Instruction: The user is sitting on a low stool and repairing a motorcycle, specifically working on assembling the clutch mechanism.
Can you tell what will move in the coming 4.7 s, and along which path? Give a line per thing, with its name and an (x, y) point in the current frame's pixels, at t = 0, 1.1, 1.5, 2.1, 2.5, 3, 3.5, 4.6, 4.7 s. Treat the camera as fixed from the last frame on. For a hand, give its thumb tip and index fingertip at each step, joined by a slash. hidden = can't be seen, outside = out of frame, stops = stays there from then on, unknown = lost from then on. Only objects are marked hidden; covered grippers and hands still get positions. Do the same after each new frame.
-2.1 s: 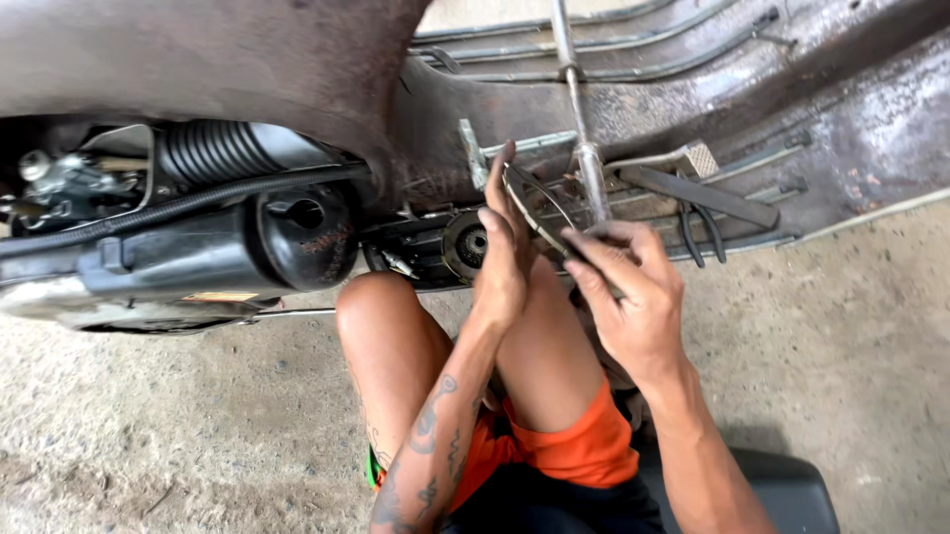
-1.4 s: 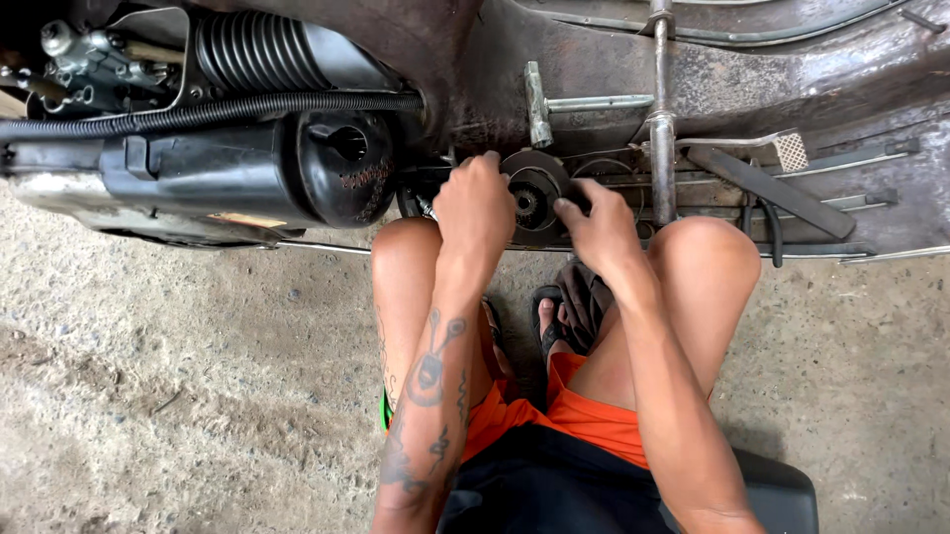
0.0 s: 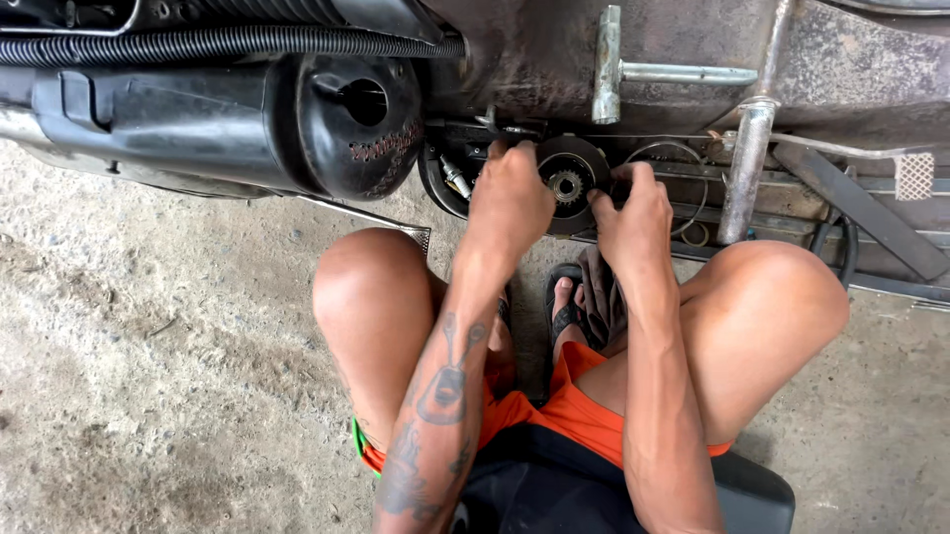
dark ring-shaped clutch plate: (568, 184) (564, 187) (563, 188) (563, 187) (567, 187) (590, 199) (635, 216) stops
left hand: (527, 185)/(530, 161) (522, 177)/(530, 160) (501, 182)/(509, 185) (517, 185)/(511, 196) (532, 172)/(524, 177) (577, 194)/(571, 187) (609, 207)/(614, 182) (620, 161)/(633, 158) (618, 159)/(634, 156)
right hand: (597, 194)/(618, 178) (595, 194)/(616, 186) (600, 198)/(617, 190) (602, 201)/(617, 189) (598, 197)/(605, 194) (612, 223)/(630, 202) (651, 264)/(650, 258) (655, 259)/(647, 268) (659, 259)/(650, 268)

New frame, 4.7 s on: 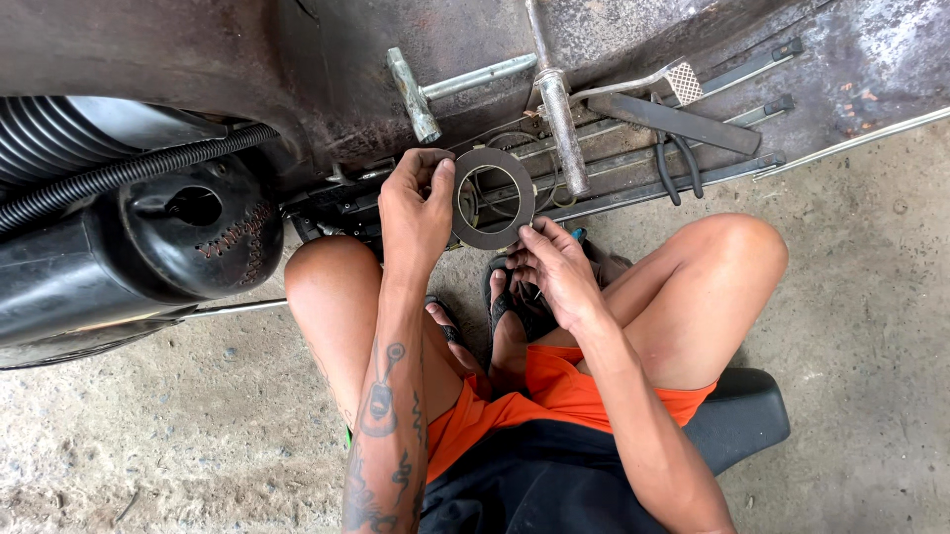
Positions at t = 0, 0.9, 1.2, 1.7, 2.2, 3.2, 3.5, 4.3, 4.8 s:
dark ring-shaped clutch plate: (490, 197) (447, 52) (419, 70) stops
silver toothed clutch plate: hidden hidden hidden hidden (421, 209) (428, 203) (427, 205) (429, 198) (461, 142)
left hand: (438, 163)/(451, 156) (425, 154)/(433, 134) (398, 151)/(408, 129) (353, 200)/(369, 173) (369, 227)/(382, 229) (387, 219)/(391, 205) (380, 221)/(387, 204) (383, 188)/(387, 192) (395, 94)/(405, 107)
right hand: (523, 229)/(521, 239) (504, 86)/(501, 101) (506, 102)/(495, 114) (430, 230)/(437, 184) (477, 209)/(483, 189) (478, 190)/(468, 181) (470, 190)/(465, 186) (469, 174)/(469, 180) (513, 124)/(509, 130)

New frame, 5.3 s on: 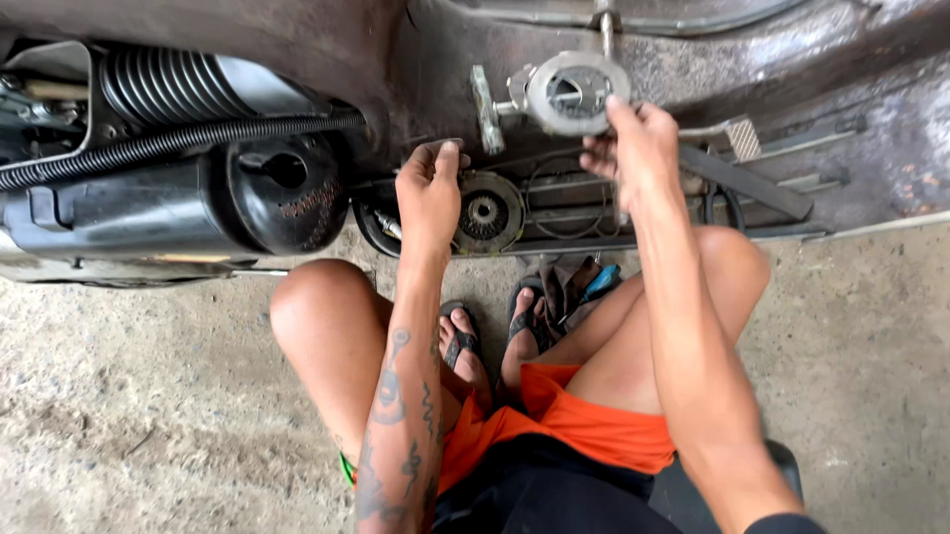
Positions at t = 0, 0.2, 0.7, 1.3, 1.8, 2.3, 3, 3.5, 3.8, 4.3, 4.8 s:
silver toothed clutch plate: (577, 93) (572, 97) (560, 101) (559, 94) stops
left hand: (448, 147)/(463, 145) (450, 193)/(459, 190) (439, 226)/(435, 210) (430, 216)/(445, 200) (443, 223)/(449, 206) (441, 212)/(449, 197) (449, 198)/(440, 203) (446, 198)/(438, 199) (442, 202)/(443, 202) (431, 196)/(438, 200) (442, 203)/(449, 208)
right hand: (614, 106)/(604, 114) (601, 105)/(597, 116) (587, 117)/(580, 138) (534, 214)/(523, 206) (527, 215)/(521, 202) (525, 207)/(520, 203) (517, 209)/(521, 214) (476, 239)/(492, 203) (471, 235)/(491, 207) stops

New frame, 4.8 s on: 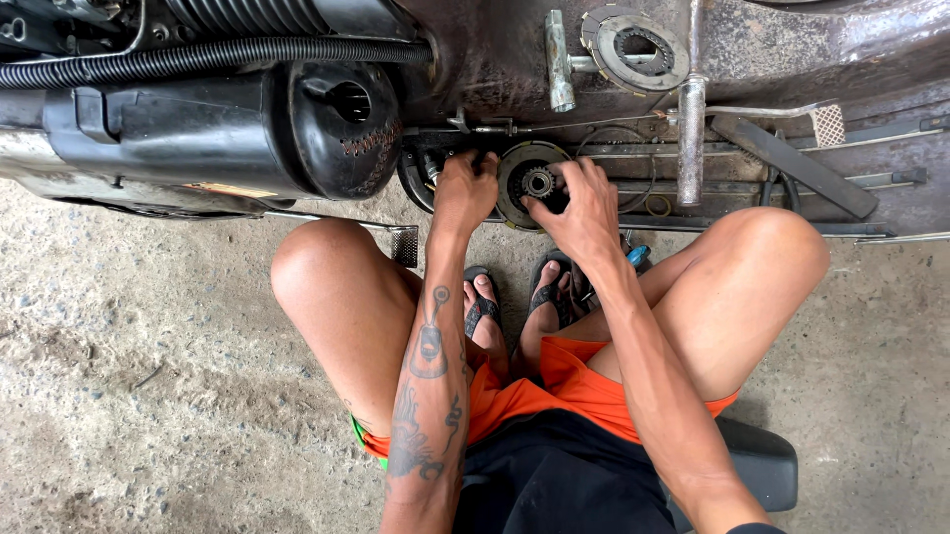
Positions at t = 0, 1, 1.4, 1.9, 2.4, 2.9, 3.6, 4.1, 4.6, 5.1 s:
clutch gear hub with friction plate: (537, 182) (658, 51) (645, 45) (648, 43) (653, 56) stops
small brass washer: (658, 203) (658, 203) (658, 203) (658, 203) (659, 206) (661, 208) (703, 231) (700, 226) (707, 219) (668, 174)
left hand: (496, 159)/(499, 166) (498, 144)/(496, 168) (508, 146)/(503, 163) (511, 147)/(506, 162) (568, 147)/(560, 145) (651, 208)/(637, 202) (697, 220)/(706, 227) (702, 218)/(702, 223) (703, 209)/(711, 213) (659, 170)/(664, 167)
right hand: (525, 203)/(550, 175) (654, 59)/(686, 47) (648, 41)/(670, 29) (657, 45)/(679, 23) (667, 224)/(659, 220) (656, 229)/(663, 226) (715, 235)/(717, 231) (707, 228)/(710, 219) (717, 221)/(718, 213) (578, 272)/(574, 274)

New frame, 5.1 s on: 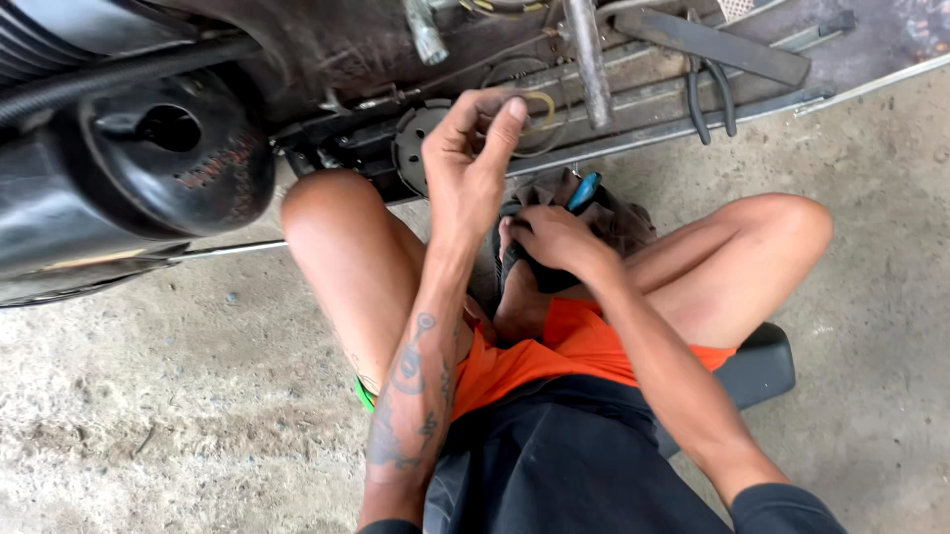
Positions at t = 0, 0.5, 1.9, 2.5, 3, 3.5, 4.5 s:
small brass washer: (534, 108) (558, 86) outside (803, 177) (674, 180) (683, 208) (648, 196)
small dark piece of sandpaper: hidden hidden outside (771, 190) (708, 182) (718, 177) (671, 197)
left hand: (523, 106)/(528, 101) (543, 98)/(554, 78) outside (738, 208)/(763, 168) (648, 167)/(646, 182) (659, 190)/(662, 193) (639, 172)/(643, 172)
right hand: (510, 227)/(510, 229) (487, 189)/(493, 185) outside (786, 214)/(782, 181) (735, 188)/(721, 175) (748, 188)/(735, 181) (658, 205)/(659, 185)

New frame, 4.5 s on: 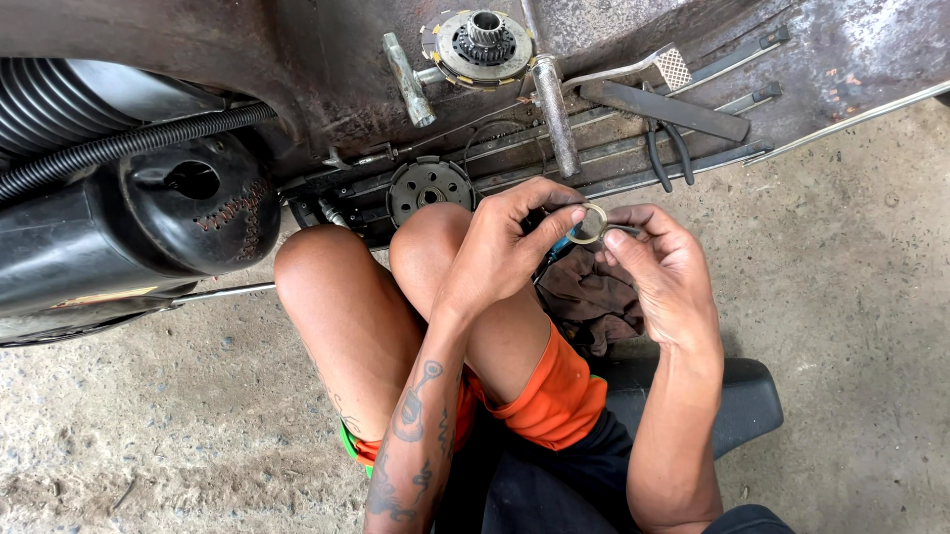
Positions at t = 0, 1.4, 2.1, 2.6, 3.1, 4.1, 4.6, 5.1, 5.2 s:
small brass washer: (588, 223) (586, 222) (574, 243) (576, 228) stops
left hand: (583, 205)/(588, 205) (583, 203)/(586, 204) (581, 223)/(589, 233) (580, 210)/(597, 215) (579, 210)/(601, 210) (577, 215)/(593, 202) stops
right hand: (608, 235)/(609, 219) (601, 230)/(601, 222) (587, 241)/(588, 244) (588, 232)/(590, 232) (592, 230)/(594, 230) (598, 236)/(600, 228) (607, 238)/(608, 232) stops

